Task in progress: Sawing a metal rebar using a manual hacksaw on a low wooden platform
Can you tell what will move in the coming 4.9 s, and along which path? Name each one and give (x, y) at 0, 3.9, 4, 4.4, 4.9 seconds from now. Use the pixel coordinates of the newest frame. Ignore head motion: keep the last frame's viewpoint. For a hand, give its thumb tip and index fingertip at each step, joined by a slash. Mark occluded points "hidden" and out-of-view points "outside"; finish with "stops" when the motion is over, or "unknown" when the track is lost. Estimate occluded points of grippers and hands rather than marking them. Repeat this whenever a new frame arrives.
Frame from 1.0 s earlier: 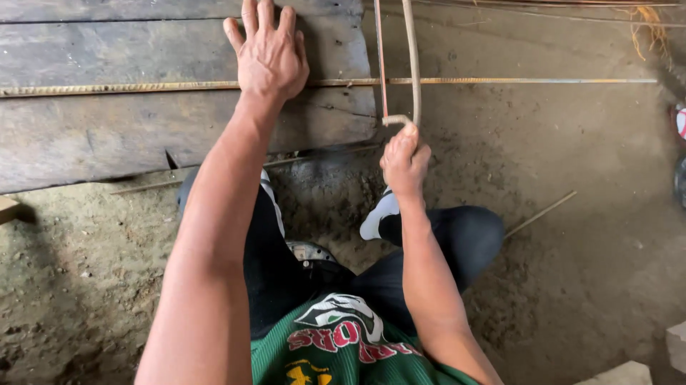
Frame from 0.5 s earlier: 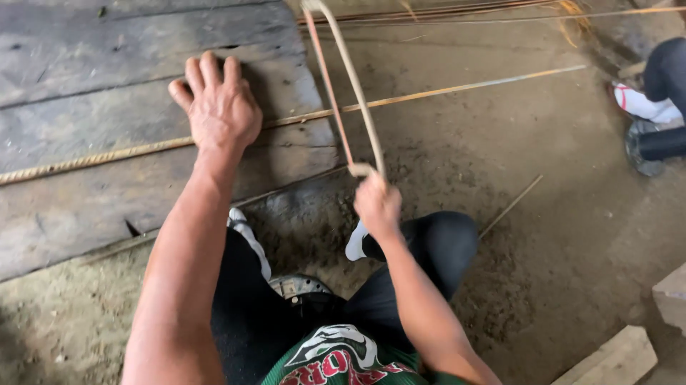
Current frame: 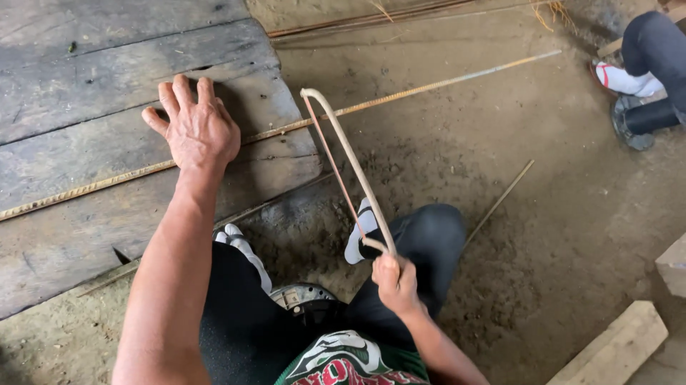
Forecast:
hacksaw with bent rebar frame: (347, 174) (354, 157) (362, 173) (327, 85) (321, 73)
left hand: (217, 108)/(208, 92) (214, 124)/(205, 89) stops
right hand: (379, 253)/(386, 274) (399, 244)/(395, 247) (400, 257)/(401, 269) (378, 182)/(368, 172) (371, 164)/(359, 168)

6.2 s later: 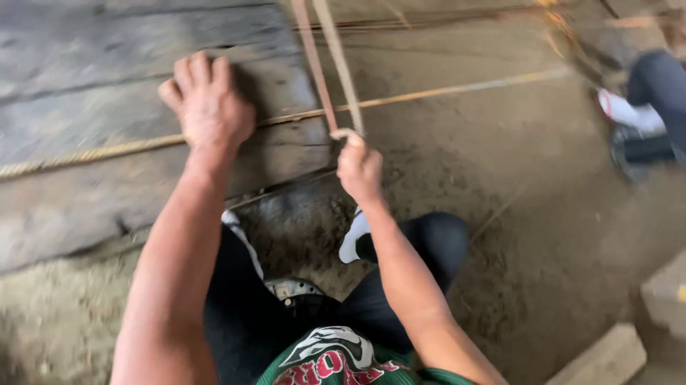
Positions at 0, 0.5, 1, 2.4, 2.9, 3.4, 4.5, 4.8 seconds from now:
hacksaw with bent rebar frame: (327, 59) (351, 144) (356, 153) (360, 149) (337, 66) stops
left hand: (233, 103)/(226, 74) (235, 94)/(231, 75) (231, 98)/(230, 76) (230, 100)/(225, 70) (235, 92)/(230, 76) (251, 89)/(242, 82) (294, 124)/(276, 85) (298, 125)/(284, 114)
right hand: (361, 152)/(348, 142) (379, 231)/(377, 234) (381, 238)/(374, 233) (397, 241)/(394, 249) (362, 163)/(358, 174) (354, 148)/(340, 164) (350, 156)/(339, 172) (356, 145)/(345, 162)

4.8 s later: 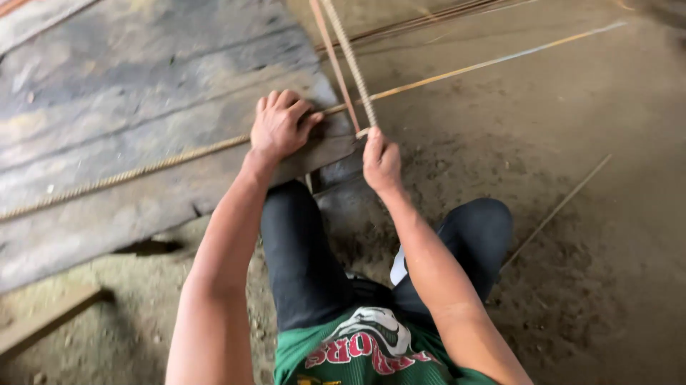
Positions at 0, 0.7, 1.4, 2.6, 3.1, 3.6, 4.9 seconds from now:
hacksaw with bent rebar frame: (345, 66) (348, 72) (380, 147) (365, 101) (358, 84) (367, 98) (359, 67)
left hand: (320, 121)/(308, 114) (322, 115)/(312, 102) (328, 120)/(302, 93) (316, 120)/(300, 117) stops
right hand: (374, 131)/(368, 150) (379, 133)/(371, 148) (416, 228)/(423, 239) (405, 183)/(408, 189) (391, 158)/(393, 159) (408, 184)/(404, 192) (409, 153)/(400, 153)

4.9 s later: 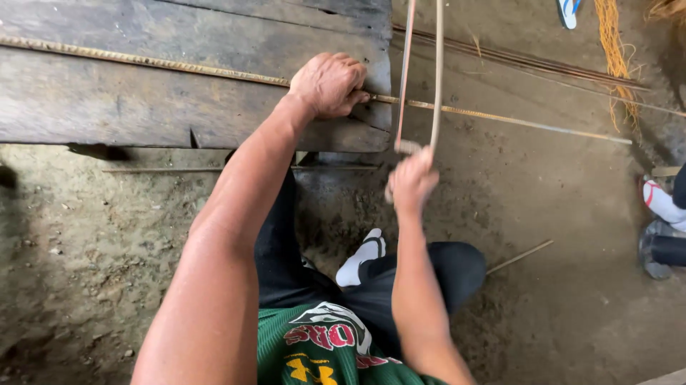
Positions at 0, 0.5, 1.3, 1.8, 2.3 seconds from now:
hacksaw with bent rebar frame: (422, 70) (413, 159) (418, 68) (413, 144) (401, 174)
right hand: (426, 175)/(417, 171) (414, 242)/(405, 261) (418, 170)/(417, 155) (411, 178)/(398, 200) (403, 258)/(402, 269)

